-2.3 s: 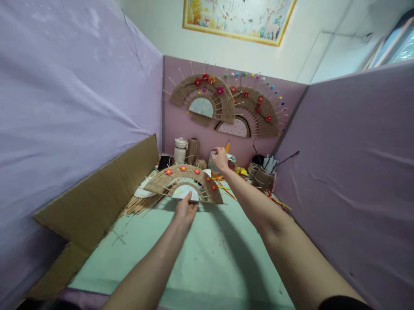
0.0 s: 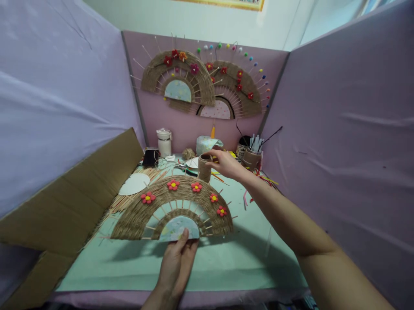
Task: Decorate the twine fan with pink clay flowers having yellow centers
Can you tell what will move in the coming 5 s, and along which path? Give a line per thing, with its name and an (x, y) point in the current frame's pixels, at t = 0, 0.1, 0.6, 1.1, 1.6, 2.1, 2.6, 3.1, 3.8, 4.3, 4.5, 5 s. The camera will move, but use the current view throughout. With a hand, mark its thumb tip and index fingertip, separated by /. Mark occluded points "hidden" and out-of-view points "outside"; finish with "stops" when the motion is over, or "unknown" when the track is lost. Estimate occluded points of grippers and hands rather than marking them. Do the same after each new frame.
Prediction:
twine fan with pink flowers: (175, 208) (181, 206) (199, 188) (204, 188) (205, 187) stops
left hand: (187, 230)/(183, 218) (192, 229)/(187, 217) (209, 210)/(206, 202) (208, 210)/(207, 203) (208, 210)/(206, 203) (213, 208)/(210, 204) (177, 176)/(171, 170) (180, 178)/(176, 172) (179, 180)/(179, 177) (173, 178)/(172, 174) (170, 178)/(171, 176) (168, 178)/(170, 175)
right hand: (206, 164)/(201, 155) (210, 160)/(207, 149) (217, 174)/(219, 175) (217, 175)/(217, 176) (222, 170)/(221, 167) (242, 168)/(237, 172) (239, 175)/(234, 178) (236, 161)/(231, 159) (237, 180)/(231, 180) (237, 176)/(229, 179) stops

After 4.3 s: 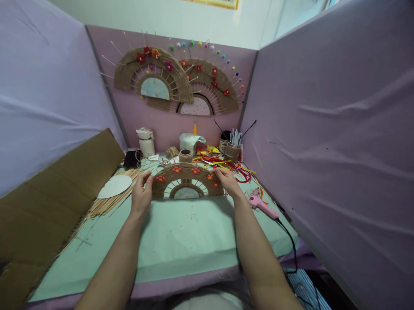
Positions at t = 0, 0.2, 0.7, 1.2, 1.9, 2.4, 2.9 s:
left hand: (151, 176)/(152, 173) (149, 177)/(151, 175) (147, 177)/(150, 175) (148, 177)/(149, 174) (149, 178)/(152, 175) (142, 178)/(140, 172) (224, 216)/(232, 218)
right hand: (214, 169)/(208, 173) (214, 168)/(208, 173) (215, 166)/(209, 171) (220, 162)/(213, 165) (215, 164)/(210, 172) (230, 156)/(223, 158) (232, 161)/(234, 159)

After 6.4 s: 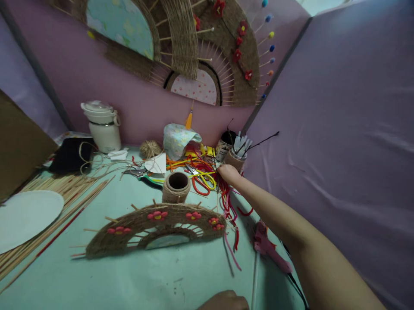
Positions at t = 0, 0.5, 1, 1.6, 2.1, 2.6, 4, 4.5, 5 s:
twine fan with pink flowers: (162, 228) (162, 228) (162, 228) (162, 228) (162, 228) (162, 228) (150, 285) (157, 238) (157, 230)
right hand: (218, 177)/(218, 171) (218, 178)/(218, 172) (221, 172)/(222, 168) (242, 270)/(229, 275) (227, 176)/(226, 175) unknown

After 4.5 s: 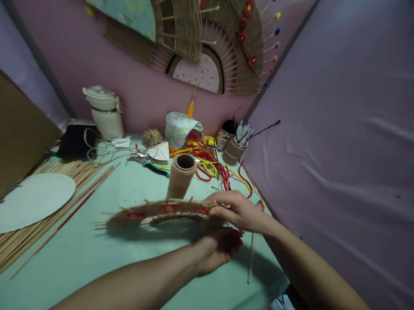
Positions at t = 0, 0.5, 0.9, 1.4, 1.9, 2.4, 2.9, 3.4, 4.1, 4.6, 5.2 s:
right hand: (208, 213)/(204, 215) (202, 197)/(200, 194) (253, 153)/(247, 153) (236, 163)/(238, 160) (234, 162)/(237, 159) (241, 224)/(237, 227) (252, 177)/(251, 179) (245, 176)/(245, 170) (251, 172)/(250, 172) (236, 227)/(237, 231) (247, 189)/(246, 179)

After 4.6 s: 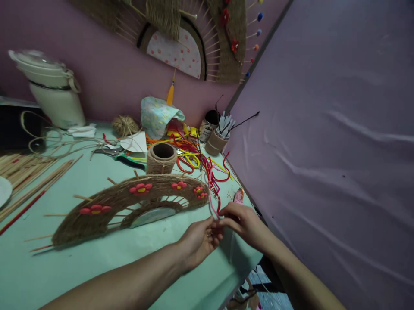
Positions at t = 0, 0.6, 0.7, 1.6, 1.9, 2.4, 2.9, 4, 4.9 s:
left hand: (213, 216)/(220, 223) (222, 221)/(218, 235) (222, 221)/(218, 235) (222, 222)/(217, 236) (222, 222)/(216, 236) (220, 223)/(217, 236) (210, 213)/(217, 226) (220, 217)/(207, 239) (221, 217)/(209, 239)
right hand: (218, 216)/(219, 220) (228, 179)/(227, 170) (220, 173)/(220, 168) (209, 154)/(206, 155) (203, 161)/(203, 156) (201, 160)/(202, 154) (217, 217)/(219, 219) (179, 161)/(177, 150) (198, 161)/(198, 149)

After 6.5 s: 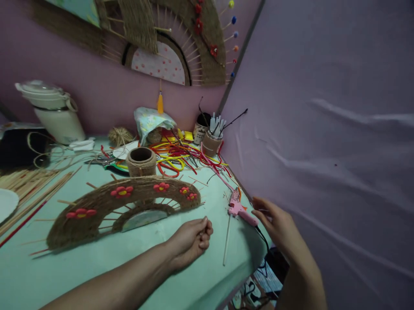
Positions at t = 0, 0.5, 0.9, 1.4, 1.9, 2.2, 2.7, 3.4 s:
pink hot glue gun: (239, 209) (244, 209) (251, 223) (298, 257) (218, 305) (205, 285) (207, 287) outside
handful of small pearl beads: hidden (191, 253) (149, 270) (70, 302) outside outside hidden hidden
left hand: (209, 218)/(211, 225) (193, 242)/(195, 234) (187, 268)/(187, 246) (122, 278)/(124, 259) outside outside outside (108, 260)/(103, 259)
right hand: (254, 208)/(250, 199) (239, 214)/(241, 207) (242, 218)/(240, 212) (266, 221)/(246, 212) (216, 252)/(199, 244) (208, 242)/(194, 246) (207, 243)/(193, 243) (194, 265)/(176, 269)

